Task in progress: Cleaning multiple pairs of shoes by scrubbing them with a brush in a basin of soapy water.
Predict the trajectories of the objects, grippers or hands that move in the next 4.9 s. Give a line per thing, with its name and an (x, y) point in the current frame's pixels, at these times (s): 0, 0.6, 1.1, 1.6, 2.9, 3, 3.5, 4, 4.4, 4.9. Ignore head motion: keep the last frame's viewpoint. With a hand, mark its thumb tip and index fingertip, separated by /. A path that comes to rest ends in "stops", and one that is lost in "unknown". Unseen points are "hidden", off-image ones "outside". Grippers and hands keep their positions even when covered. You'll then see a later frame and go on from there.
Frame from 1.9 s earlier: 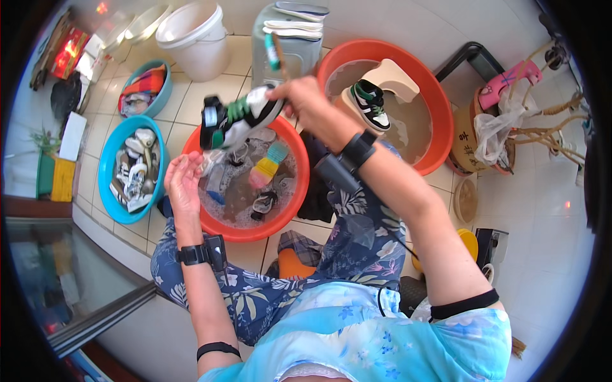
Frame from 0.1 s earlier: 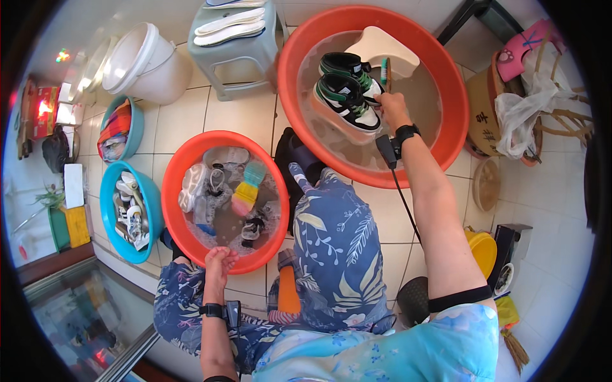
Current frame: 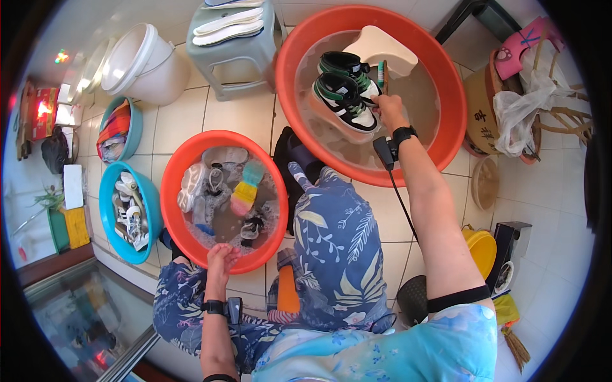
wooden scrub brush with green bristles: (383, 78) (382, 59) (238, 175) (253, 197) (256, 214) (260, 207) (265, 195) (262, 203) (250, 207) (236, 216)
black sneaker with tan midsole: (251, 227) (251, 227) (251, 227) (251, 227) (251, 230) (256, 226) (259, 223) (241, 233) (240, 230) (229, 244)
white sneaker with rainbow sole: (247, 187) (247, 187) (247, 187) (244, 199) (177, 244) stops
left hand: (227, 247)/(228, 246) (223, 239)/(222, 234) (237, 219)/(235, 213) (254, 210)/(251, 206) (252, 232)/(243, 224) (259, 235)/(249, 228) (246, 231)/(246, 228) (240, 241)/(238, 238) (251, 235)/(251, 231) (231, 236)/(227, 231)
right hand: (372, 95)/(376, 100) (379, 86)/(386, 95) (254, 183)/(252, 160) (263, 214)/(263, 192) (265, 218)/(268, 207) (267, 216)/(270, 206) (273, 208)/(278, 197) (265, 212)/(271, 203) (259, 223)/(266, 222) (234, 223)/(245, 227)

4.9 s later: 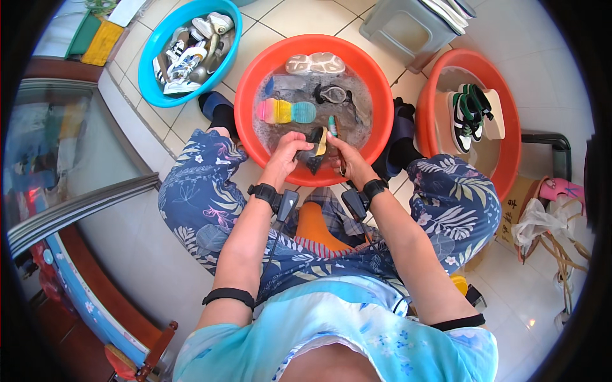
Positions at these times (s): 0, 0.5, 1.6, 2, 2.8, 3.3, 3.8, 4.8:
wooden scrub brush with green bristles: (335, 130) (353, 103) (305, 47) (293, 52) (307, 42) (311, 39) (306, 38) (333, 30)
black sneaker with tan midsole: (315, 149) (333, 123) (296, 84) (288, 89) (300, 83) (299, 83) (295, 83) (313, 76)
left hand: (311, 143)/(306, 136) (317, 135)/(313, 129) (255, 57)/(292, 46) (267, 60)/(284, 54) (268, 61)/(297, 56) (277, 73)/(311, 68) (275, 66)/(308, 61) (296, 67)/(326, 81)
right hand: (329, 134)/(332, 146) (334, 128)/(343, 128) (313, 104)/(332, 80) (303, 111)/(320, 89) (311, 99)/(328, 86) (306, 97)/(323, 91) (303, 95)/(321, 92) (316, 87)/(331, 81)

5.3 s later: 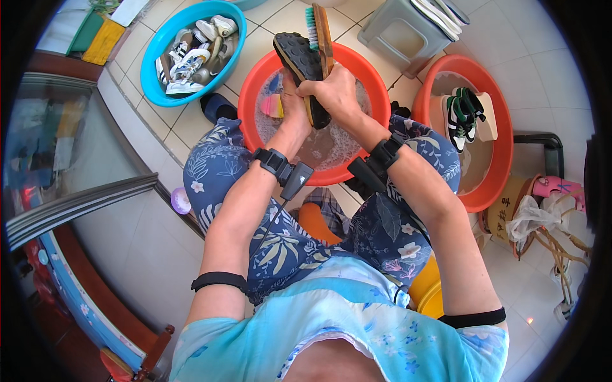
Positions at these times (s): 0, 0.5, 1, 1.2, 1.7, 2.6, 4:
wooden scrub brush with green bristles: (320, 34) (323, 33) (324, 37) (330, 33) (321, 38) (321, 40) (341, 37)
black sneaker with tan midsole: (301, 75) (303, 77) (305, 78) (310, 71) (304, 76) (303, 78) (319, 71)
right hand: (305, 90)/(318, 82) (306, 90)/(318, 82) (307, 88)/(319, 87) (310, 88)/(322, 84) (307, 91)/(317, 86) (306, 93)/(317, 91) (330, 95)/(333, 68)

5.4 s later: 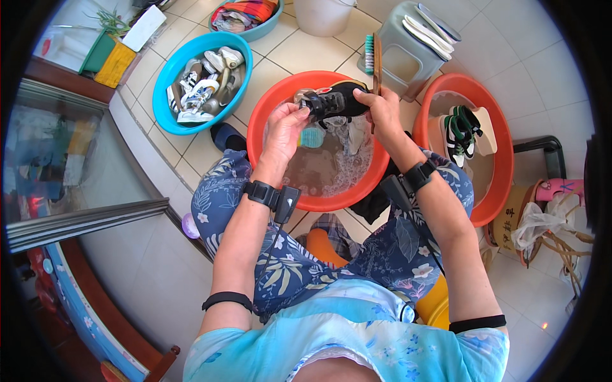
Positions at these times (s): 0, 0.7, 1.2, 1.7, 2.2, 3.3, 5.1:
wooden scrub brush with green bristles: (374, 60) (356, 56) (313, 78) (267, 92) (264, 93) (524, 133) (495, 172)
black sneaker with tan midsole: (336, 101) (333, 112) (318, 130) (293, 127) (291, 128) (497, 112) (475, 117)
white sneaker with rainbow sole: (308, 138) (308, 138) (308, 138) (308, 138) (308, 138) (308, 138) (294, 140)
left hand: (304, 110)/(300, 108) (305, 108)/(312, 114) (301, 109)/(313, 113) (303, 119)/(317, 118) (299, 119)/(313, 118) (411, 95)/(411, 91) (293, 148)/(289, 128)
right hand: (358, 89)/(363, 93) (350, 97)/(362, 92) (321, 123)/(336, 112) (287, 140)/(300, 121) (284, 140)/(298, 122) (506, 135)/(509, 138) (482, 175)/(480, 179)

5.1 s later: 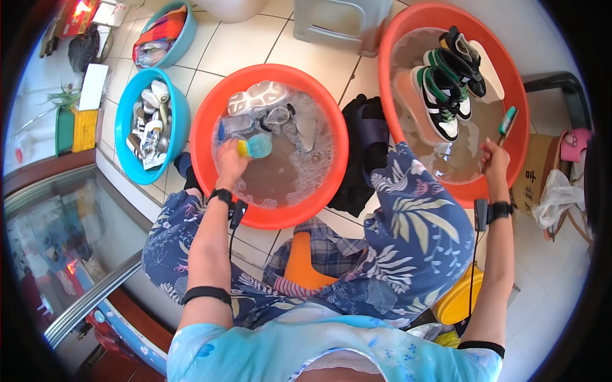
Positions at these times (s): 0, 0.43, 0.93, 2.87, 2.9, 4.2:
wooden scrub brush with green bristles: (505, 128) (454, 63) (294, 122) (297, 165) (297, 164) (296, 177)
black sneaker with tan midsole and red logo: (277, 117) (277, 117) (262, 145) (260, 191) (261, 190) (261, 205)
white sneaker with rainbow sole: (249, 147) (244, 161) stops
left hand: (247, 159)/(237, 139) (278, 149)/(277, 135) (268, 163)/(263, 157) (276, 192)/(275, 188) (276, 191)/(275, 188) (283, 194)/(281, 189)
right hand: (488, 134)/(486, 140) (459, 105)/(463, 108) (306, 147)/(318, 135) (294, 175)/(300, 169) (294, 179)/(300, 173) (307, 189)/(310, 183)

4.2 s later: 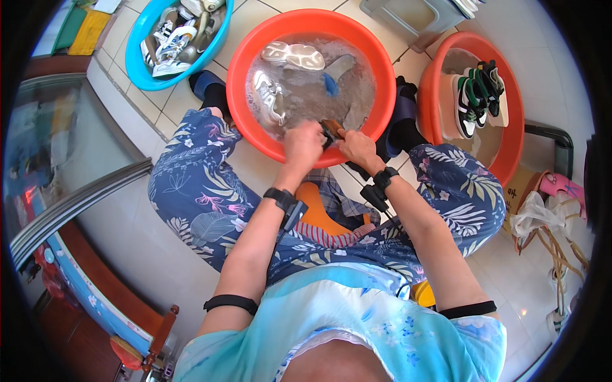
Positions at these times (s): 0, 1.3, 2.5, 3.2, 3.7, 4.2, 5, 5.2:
wooden scrub brush with green bristles: (333, 128) (340, 117) (328, 117) (355, 96) (347, 97) (339, 99) (335, 114) (338, 106)
black sneaker with tan midsole and red logo: (324, 138) (319, 138) (306, 129) (326, 114) (333, 106) (326, 120) (325, 127) (328, 128)
left hand: (319, 140)/(318, 134) (309, 149)/(299, 134) (295, 126)/(283, 128) (307, 123)/(310, 127) (313, 124)/(323, 130) (314, 120)/(313, 114) (322, 130)/(320, 124) (318, 122)/(321, 122)
right hand: (342, 142)/(343, 138) (342, 129)/(345, 121) (332, 130)/(334, 123) (337, 117)/(347, 123) (333, 115)/(338, 119) (328, 128)/(339, 121) stops

